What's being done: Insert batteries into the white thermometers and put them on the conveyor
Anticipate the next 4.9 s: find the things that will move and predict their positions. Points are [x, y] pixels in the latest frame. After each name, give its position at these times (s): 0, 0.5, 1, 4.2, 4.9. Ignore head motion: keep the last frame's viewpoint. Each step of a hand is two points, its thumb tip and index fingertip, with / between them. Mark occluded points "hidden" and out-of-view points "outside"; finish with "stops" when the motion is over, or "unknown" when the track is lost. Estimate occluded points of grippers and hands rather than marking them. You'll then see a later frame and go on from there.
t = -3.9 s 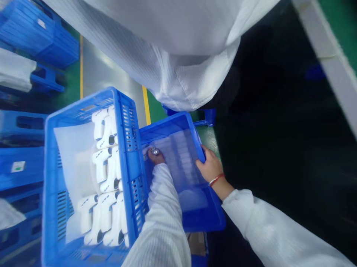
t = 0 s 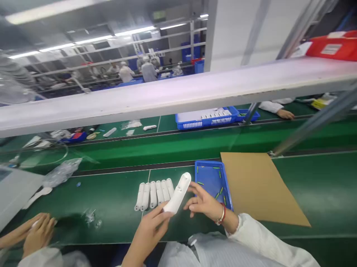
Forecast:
white thermometer: [178, 194] [180, 192] [168, 185] hidden [137, 195]
left hand: [166, 219]/[173, 215] [170, 183]/[174, 180] [161, 169]/[170, 167] unknown
right hand: [191, 206]/[186, 183] [188, 201]/[188, 187] [207, 189]/[208, 185] [164, 231]/[161, 226] [142, 201]/[144, 195]

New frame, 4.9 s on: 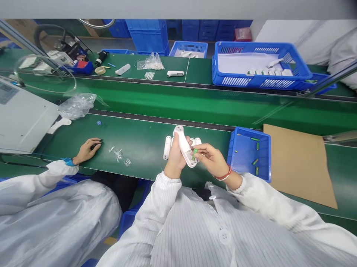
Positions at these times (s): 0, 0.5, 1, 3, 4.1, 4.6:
white thermometer: [185, 147] [192, 148] [192, 152] [200, 149] stops
green battery: [195, 153] [203, 152] [208, 158] [204, 156] [205, 161] [205, 158]
left hand: [176, 131]/[187, 142] [188, 133]/[197, 144] [190, 135]/[197, 141] [197, 131]/[204, 137] [202, 133]/[210, 142] [201, 129]/[208, 128]
right hand: [195, 155]/[194, 148] [205, 156]/[203, 150] [210, 156]/[207, 152] [238, 149]/[234, 147] [207, 154]/[216, 153] [214, 147]/[219, 148]

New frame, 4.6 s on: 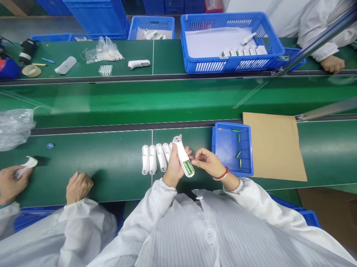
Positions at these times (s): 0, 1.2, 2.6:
white thermometer: [184, 156] [202, 104] [202, 104]
white thermometer: hidden [182, 152] [179, 170]
green battery: [187, 168] [201, 111] [201, 111]
green battery: [190, 167] [204, 110] [204, 110]
left hand: [174, 142]/[184, 138] [189, 173]/[189, 180] [178, 154]/[187, 157]
right hand: [192, 163]/[198, 160] [182, 167]/[182, 156] [234, 133]/[230, 132]

